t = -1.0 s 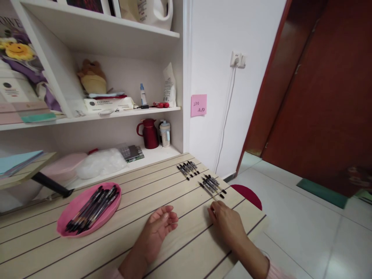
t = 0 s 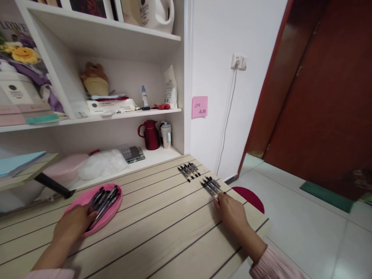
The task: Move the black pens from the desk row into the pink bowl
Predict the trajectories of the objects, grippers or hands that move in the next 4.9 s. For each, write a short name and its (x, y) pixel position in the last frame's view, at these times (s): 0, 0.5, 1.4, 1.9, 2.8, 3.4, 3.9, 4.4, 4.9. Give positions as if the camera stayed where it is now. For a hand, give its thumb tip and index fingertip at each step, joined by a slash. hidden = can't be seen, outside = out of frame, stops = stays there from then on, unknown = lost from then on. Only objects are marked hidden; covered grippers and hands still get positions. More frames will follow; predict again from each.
black gel pen: hidden (129, 203) (158, 227) (159, 230) (160, 231) stops
clear and black pen cap: hidden (134, 185) (175, 191) (195, 188) (202, 190) stops
left hand: (101, 212)/(95, 217) (133, 203)/(128, 207) (164, 220)/(165, 212) (164, 220)/(167, 213) (165, 220)/(167, 214) (165, 220)/(168, 215) stops
right hand: (217, 201)/(219, 203) (184, 204)/(187, 213) (173, 189)/(174, 187) (197, 193)/(195, 184) (205, 193)/(208, 196) (206, 194)/(209, 196) (165, 205)/(170, 210) (168, 203)/(167, 206) (167, 205)/(167, 209)

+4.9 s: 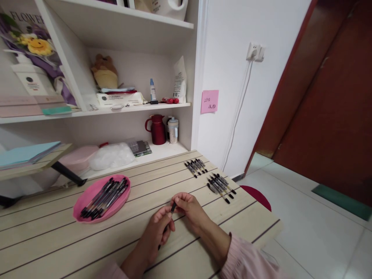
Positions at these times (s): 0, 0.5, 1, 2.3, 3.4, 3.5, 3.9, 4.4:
right hand: (176, 199)/(174, 202) (193, 195)/(193, 196) (218, 208)/(217, 214) (219, 205)/(219, 210) (221, 194)/(221, 197) (220, 194)/(220, 196) (224, 194)/(224, 195) (220, 188)/(223, 190)

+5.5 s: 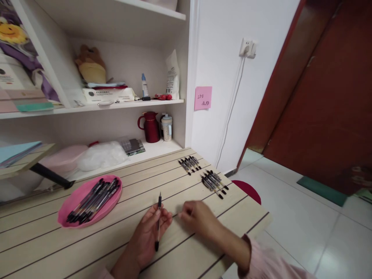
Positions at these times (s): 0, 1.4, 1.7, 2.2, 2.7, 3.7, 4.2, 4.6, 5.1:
black gel pen: (159, 222) (206, 187) (206, 188) stops
black gel pen: hidden hidden hidden hidden hidden hidden (96, 189) (158, 216) (157, 217)
clear and black pen cap: hidden hidden hidden hidden hidden hidden (103, 177) (158, 193) (162, 194)
left hand: (163, 213)/(162, 208) (162, 214)/(164, 207) (162, 214)/(165, 207) (163, 215)/(165, 208) (163, 215)/(165, 207) (89, 207)/(91, 206) (95, 197)/(94, 198) (164, 211)/(160, 210) (163, 208)/(163, 216)
right hand: (183, 213)/(186, 218) (214, 195)/(213, 195) (213, 196)/(213, 196) (213, 196)/(215, 196) (214, 197)/(215, 197) (184, 234)/(184, 236) (184, 235)/(186, 238) (160, 189)/(162, 196) (159, 191)/(161, 202)

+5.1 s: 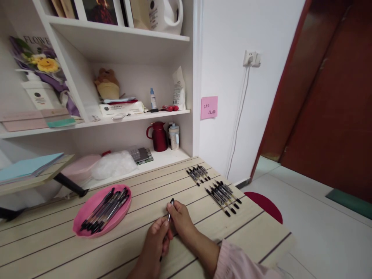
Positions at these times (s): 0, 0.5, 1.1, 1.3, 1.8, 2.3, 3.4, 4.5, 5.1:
clear and black pen cap: (171, 206) (180, 197) (177, 195) (174, 197) (187, 174) (187, 178) stops
left hand: (172, 221)/(172, 230) (173, 224)/(174, 227) (174, 220)/(172, 218) (173, 222)/(170, 220) (174, 224)/(172, 222) stops
right hand: (168, 203)/(170, 214) (179, 192)/(176, 202) (175, 197)/(175, 193) (171, 203)/(174, 200) (191, 178)/(190, 177) (192, 180)/(191, 179) (201, 186)/(202, 183) (206, 184)/(207, 181) (202, 185)/(204, 182)

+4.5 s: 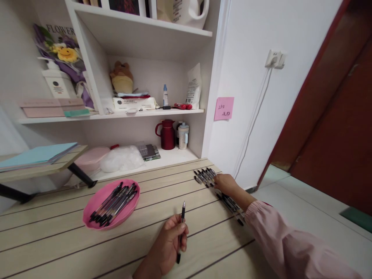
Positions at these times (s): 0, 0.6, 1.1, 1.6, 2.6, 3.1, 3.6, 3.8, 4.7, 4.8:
left hand: (187, 226)/(184, 223) (186, 226)/(184, 224) (187, 226)/(184, 223) (187, 226)/(184, 223) (185, 222)/(182, 223) stops
right hand: (216, 187)/(217, 184) (212, 188)/(214, 185) (212, 185)/(214, 184) (220, 185)/(221, 183) (177, 198)/(183, 206) (179, 200)/(180, 208) (182, 197)/(180, 205) (183, 197)/(180, 204) (192, 190)/(188, 189) (192, 190)/(188, 189)

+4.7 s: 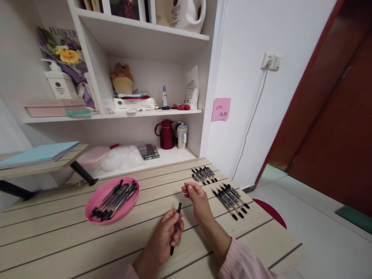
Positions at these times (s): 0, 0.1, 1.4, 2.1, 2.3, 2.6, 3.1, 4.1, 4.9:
right hand: (189, 186)/(185, 185) (188, 186)/(185, 185) (199, 192)/(199, 194) (198, 178)/(200, 178) (197, 179)/(197, 180) (192, 189)/(190, 189) (204, 187)/(200, 187) (202, 182)/(201, 183) (196, 178)/(199, 177)

